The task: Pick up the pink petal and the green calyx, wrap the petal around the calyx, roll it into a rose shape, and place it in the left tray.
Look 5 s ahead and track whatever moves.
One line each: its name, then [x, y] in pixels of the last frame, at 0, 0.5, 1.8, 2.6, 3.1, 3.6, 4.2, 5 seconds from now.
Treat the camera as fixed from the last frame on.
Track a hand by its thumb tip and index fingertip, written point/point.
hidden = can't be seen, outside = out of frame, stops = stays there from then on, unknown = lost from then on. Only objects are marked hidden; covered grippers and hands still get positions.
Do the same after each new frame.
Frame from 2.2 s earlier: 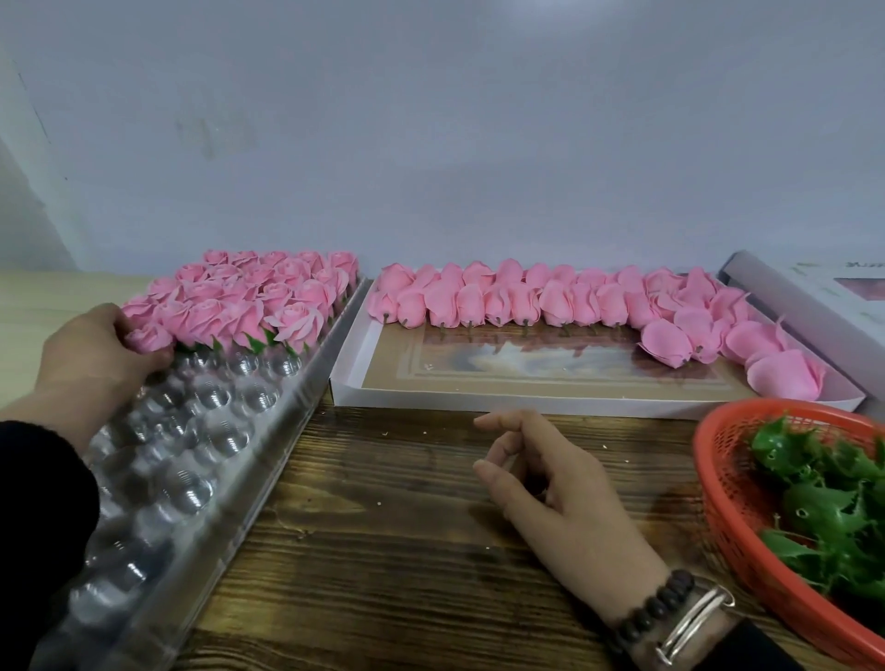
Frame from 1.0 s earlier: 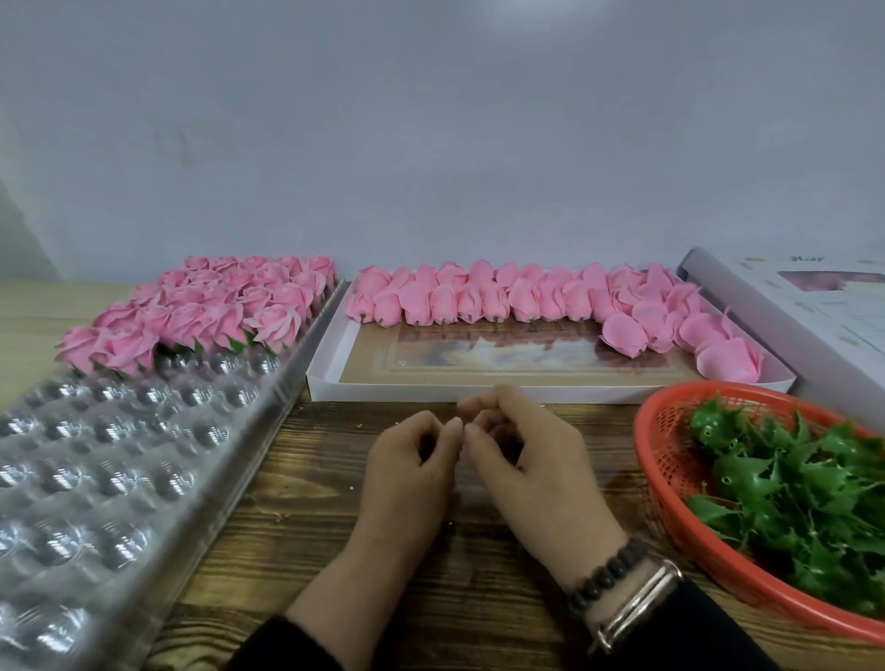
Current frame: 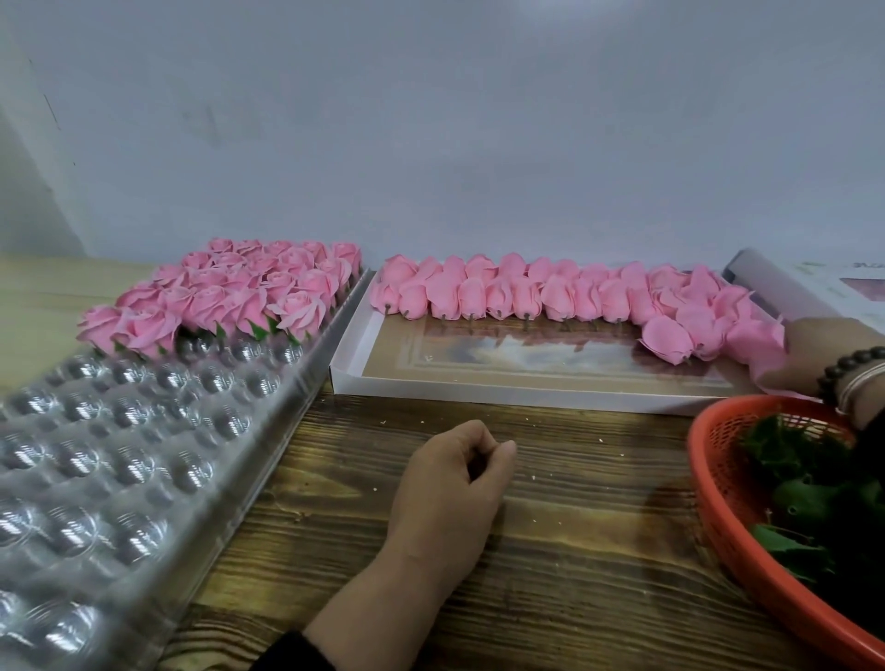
pink rose bud: [769, 368] [765, 352] [451, 425] [478, 442] [481, 444] [486, 457] [447, 418] [451, 441]
left hand: [513, 435]/[504, 476] [513, 434]/[504, 475] [521, 451]/[517, 398] [525, 467]/[528, 410] [526, 461]/[524, 402] [530, 473]/[536, 445] [524, 414]/[512, 420] [466, 380]/[497, 401]
right hand: [764, 379]/[789, 369] [740, 355]/[756, 357] [483, 467]/[468, 385] [492, 422]/[485, 431] [505, 430]/[501, 435] [498, 433]/[479, 431] [450, 470]/[466, 423] [437, 466]/[444, 444]

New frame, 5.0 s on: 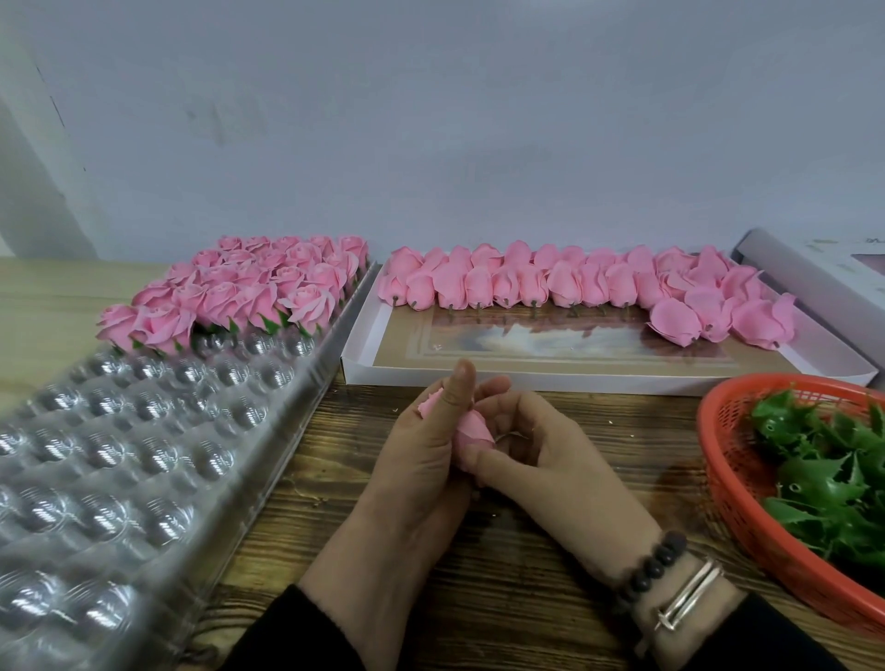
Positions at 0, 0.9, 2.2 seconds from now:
pink rose bud: [463, 423] [493, 431] [459, 409]
left hand: [476, 363]/[507, 384] [535, 439]/[493, 309] [498, 367]/[520, 389]
right hand: [450, 448]/[457, 428] [471, 444]/[464, 420] [457, 446]/[458, 428]

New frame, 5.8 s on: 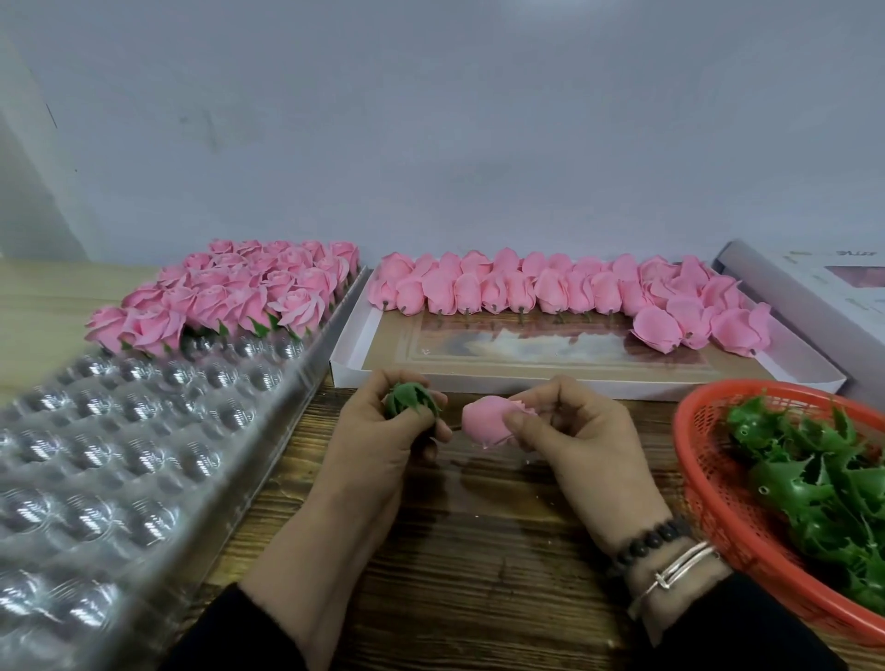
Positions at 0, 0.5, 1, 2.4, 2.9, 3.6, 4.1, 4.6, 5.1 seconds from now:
pink rose bud: [492, 421] hidden hidden [518, 410] [538, 390] [498, 408] [489, 410] [498, 404] [496, 402]
green plastic calyx: [409, 403] [569, 381] hidden hidden hidden hidden hidden hidden hidden
green plastic calyx: hidden hidden hidden [503, 427] [446, 420] [452, 410] stops
left hand: [429, 414]/[435, 385] [608, 406]/[606, 371] unknown

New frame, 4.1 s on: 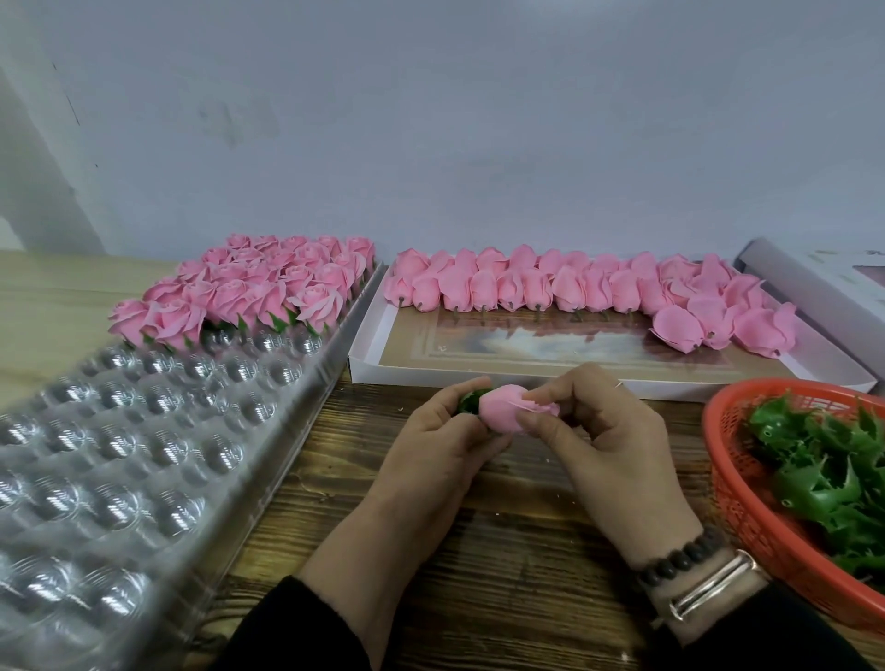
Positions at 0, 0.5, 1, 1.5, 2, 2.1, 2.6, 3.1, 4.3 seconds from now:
pink rose bud: [510, 408] [519, 402] [517, 400] [510, 405] [514, 400] [511, 402] [511, 406] [496, 440] [455, 397]
green plastic calyx: [470, 403] [478, 405] [476, 402] [474, 400] [474, 400] [474, 400] [484, 410] hidden [495, 429]
left hand: [492, 426]/[508, 386] [498, 434]/[511, 380] [500, 433]/[512, 380] [500, 421]/[512, 382] [489, 422]/[509, 380] [492, 422]/[512, 380] [513, 438]/[513, 400] [517, 447]/[523, 444] [520, 382]/[530, 394]
right hand: [512, 414]/[521, 415] [522, 405]/[536, 404] [522, 409]/[536, 403] [522, 416]/[526, 414] [522, 405]/[531, 410] [518, 409]/[528, 413] [515, 409]/[522, 412] [480, 437]/[479, 443] [462, 447]/[468, 420]

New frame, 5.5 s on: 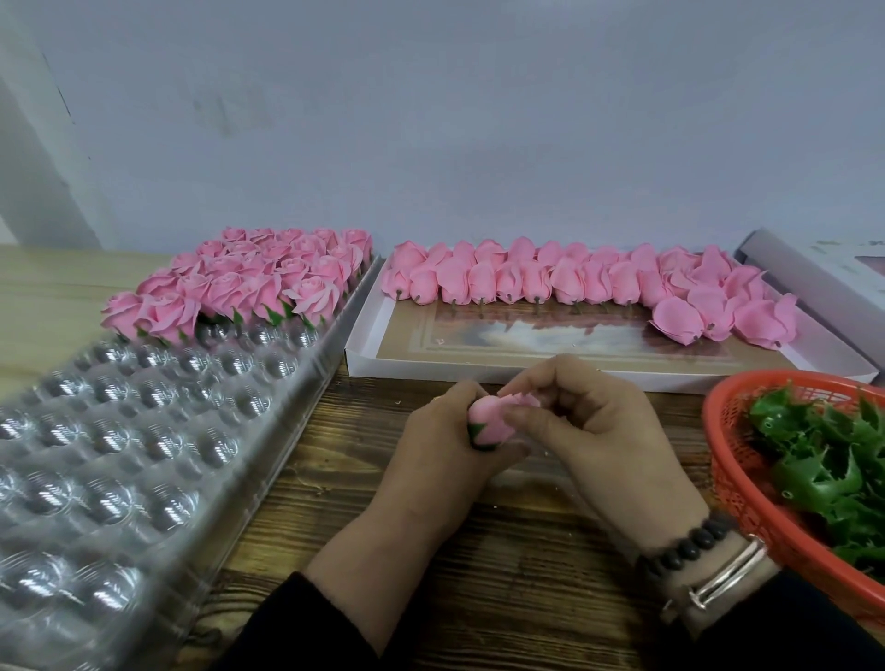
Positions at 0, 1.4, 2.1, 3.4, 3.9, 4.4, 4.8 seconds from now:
pink rose bud: [498, 416] [527, 430] hidden [524, 429] [516, 423] [508, 416] [514, 421]
left hand: [530, 446]/[512, 413] [556, 439]/[572, 445] [524, 428]/[563, 430] [567, 450]/[580, 453] [567, 427]/[584, 403] [554, 435]/[565, 455] [545, 427]/[575, 422]
right hand: [496, 415]/[496, 404] [466, 439]/[460, 406] [489, 401]/[445, 394] [463, 450]/[455, 381] [489, 381]/[456, 394] [465, 462]/[463, 374] [480, 389]/[452, 395]

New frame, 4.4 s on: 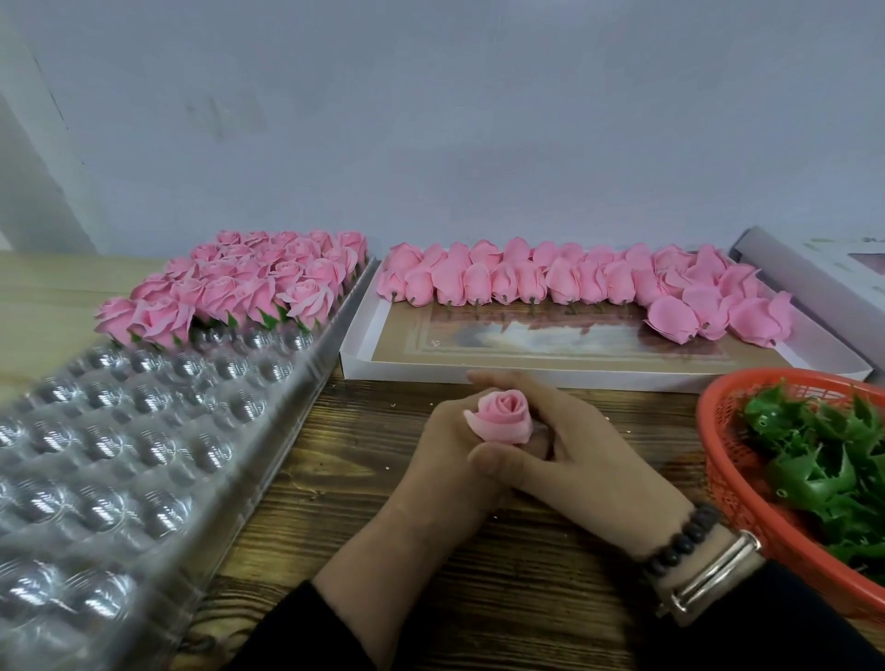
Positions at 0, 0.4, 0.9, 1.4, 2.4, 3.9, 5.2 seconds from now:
pink rose bud: [501, 418] [507, 422] [516, 428] [521, 435] [531, 448] [485, 413] [488, 380]
left hand: [548, 436]/[558, 456] [539, 428]/[569, 422] [561, 435]/[563, 463] [570, 502]/[582, 447] [559, 505]/[574, 503] [547, 426]/[547, 436] [529, 405]/[498, 365]
right hand: [457, 464]/[455, 376] [472, 391]/[445, 397] [457, 475]/[450, 375] [466, 425]/[430, 434] [461, 431]/[432, 434] [483, 438]/[471, 352] [483, 424]/[510, 394]

